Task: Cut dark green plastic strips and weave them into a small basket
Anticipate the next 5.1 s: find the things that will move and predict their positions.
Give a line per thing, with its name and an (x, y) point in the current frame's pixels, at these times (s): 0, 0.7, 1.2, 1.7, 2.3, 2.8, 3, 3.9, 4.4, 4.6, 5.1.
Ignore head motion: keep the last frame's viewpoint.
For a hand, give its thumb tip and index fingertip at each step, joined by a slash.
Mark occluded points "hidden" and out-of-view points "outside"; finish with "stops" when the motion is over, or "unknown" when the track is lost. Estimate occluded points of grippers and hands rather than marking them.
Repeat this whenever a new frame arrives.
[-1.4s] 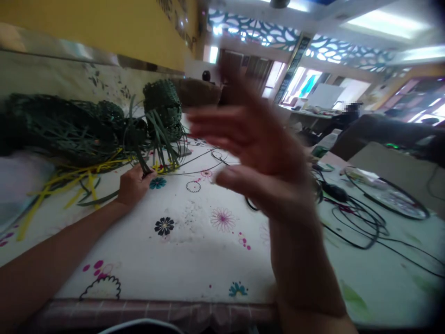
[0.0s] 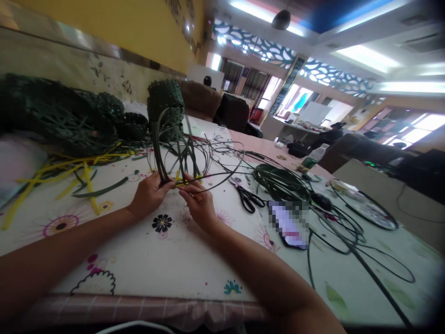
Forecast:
long dark green plastic strip: (226, 176) (226, 177) (227, 178) (233, 239) (271, 221) (307, 212) (306, 211) (36, 231) (67, 249) (95, 242) (69, 247)
right hand: (181, 190)/(177, 191) (188, 182)/(188, 186) (189, 184)/(188, 180) (191, 186)/(190, 185) (188, 188)/(181, 182) (188, 187)/(183, 183) (189, 188)/(184, 184) (189, 185)/(185, 185) stops

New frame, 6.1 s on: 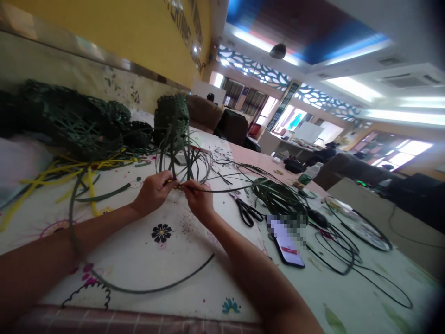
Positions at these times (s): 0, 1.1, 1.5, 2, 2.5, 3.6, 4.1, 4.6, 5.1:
small green and yellow woven basket: (181, 175) (179, 179) (178, 175) (160, 164) (167, 165) (182, 179) stops
long dark green plastic strip: (80, 260) (91, 251) (91, 246) (194, 177) (215, 179) (235, 180) (213, 155) (209, 151) (188, 165)
left hand: (179, 181)/(174, 186) (180, 191)/(180, 190) (175, 182)/(174, 183) (148, 160)/(147, 160) (156, 167)/(154, 168) (173, 182)/(172, 184) (179, 189)/(178, 191) (177, 184)/(174, 187) (177, 185)/(177, 186)
right hand: (183, 186)/(181, 189) (183, 189)/(181, 193) (186, 187)/(181, 184) (209, 182)/(213, 182) (270, 177)/(274, 163) (182, 198)/(182, 190) (187, 194)/(187, 179) (191, 192)/(191, 196) (192, 192)/(194, 196)

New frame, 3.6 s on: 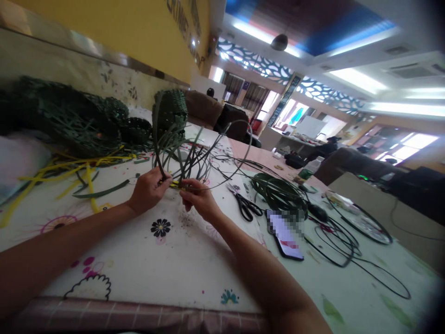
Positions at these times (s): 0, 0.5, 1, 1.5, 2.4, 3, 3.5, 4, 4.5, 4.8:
long dark green plastic strip: (233, 174) (211, 150) (207, 146) (186, 160) (230, 146) (244, 126) (236, 113) (232, 110) (230, 127) (215, 147)
left hand: (171, 178)/(170, 180) (177, 184)/(176, 187) (175, 179)/(172, 183) (175, 180)/(175, 181) (157, 164)/(159, 157) (167, 169)/(167, 161) (167, 169)/(164, 157) (170, 175)/(169, 175) (179, 183)/(178, 172) (179, 182)/(175, 176)
right hand: (180, 193)/(180, 185) (185, 190)/(185, 174) (189, 188)/(190, 191) (190, 187)/(192, 192) (207, 172)/(206, 176) (201, 173)/(201, 178) (198, 174)/(198, 178) (190, 178)/(189, 183) (187, 179)/(187, 183) (181, 183)/(181, 188)

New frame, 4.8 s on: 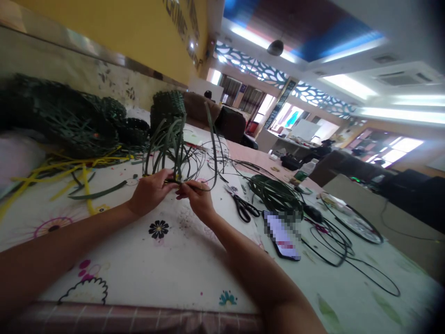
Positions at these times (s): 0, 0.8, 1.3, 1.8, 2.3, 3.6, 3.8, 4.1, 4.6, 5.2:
small green and yellow woven basket: (174, 174) (173, 172) (176, 174) (178, 178) (176, 176) (186, 188) (191, 192) (188, 191) stops
long dark green plastic strip: (214, 148) (122, 243) (133, 248) (151, 250) (131, 230) (169, 265) (173, 265) (165, 255) (140, 244) (141, 207)
right hand: (180, 184)/(179, 189) (186, 186)/(182, 180) (188, 183)/(184, 171) (188, 185)/(184, 184) (179, 190)/(179, 196) (193, 190)/(188, 193) (192, 196)/(194, 198) (188, 193)/(187, 195) (189, 185)/(186, 182) (186, 185)/(186, 186)

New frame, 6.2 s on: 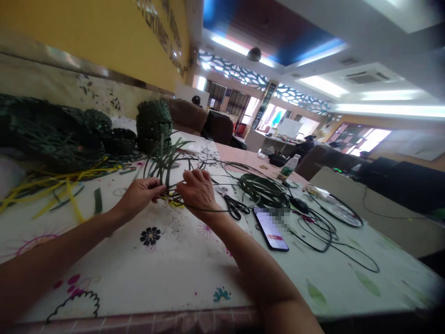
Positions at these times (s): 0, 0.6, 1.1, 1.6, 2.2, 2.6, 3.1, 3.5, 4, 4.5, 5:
small green and yellow woven basket: (172, 190) (169, 189) (168, 189) (166, 188) (170, 178) (171, 182) (170, 186) (171, 185) (167, 191) stops
long dark green plastic strip: (209, 211) (215, 234) (213, 237) (209, 208) (215, 183) (218, 182) (218, 186) (222, 181) (216, 186) (206, 210) hidden
left hand: (168, 187)/(163, 194) (163, 184)/(162, 189) (162, 183)/(160, 188) (162, 183)/(160, 188) (143, 174)/(145, 167) (159, 187)/(153, 171) (153, 182)/(149, 181) (155, 183)/(149, 166) (153, 179)/(154, 178) (167, 195)/(170, 188) (166, 192)/(166, 194)
right hand: (177, 187)/(180, 191) (167, 197)/(173, 199) (168, 197)/(175, 201) (175, 196)/(180, 206) (197, 181)/(194, 185) (201, 179)/(196, 182) (195, 180)/(192, 185) (198, 177)/(195, 181) (189, 181)/(186, 188) (173, 196)/(175, 208) (171, 196)/(171, 204)

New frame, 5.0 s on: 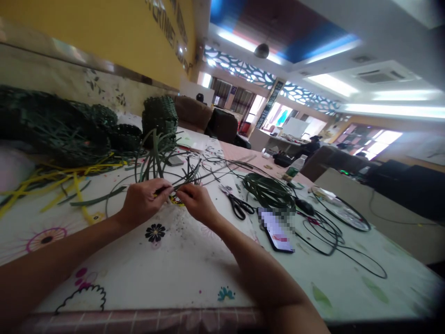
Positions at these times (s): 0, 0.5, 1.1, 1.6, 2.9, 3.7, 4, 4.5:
left hand: (172, 189)/(172, 190) (170, 187)/(169, 190) (176, 193)/(177, 194) (182, 193)/(184, 184) (171, 182)/(166, 185) (178, 193)/(175, 194) (169, 185)/(162, 190) (171, 190)/(167, 192)
right hand: (176, 193)/(177, 201) (173, 193)/(169, 185) (181, 192)/(176, 182) (182, 192)/(179, 190) (172, 197)/(169, 188) (180, 197)/(175, 196) stops

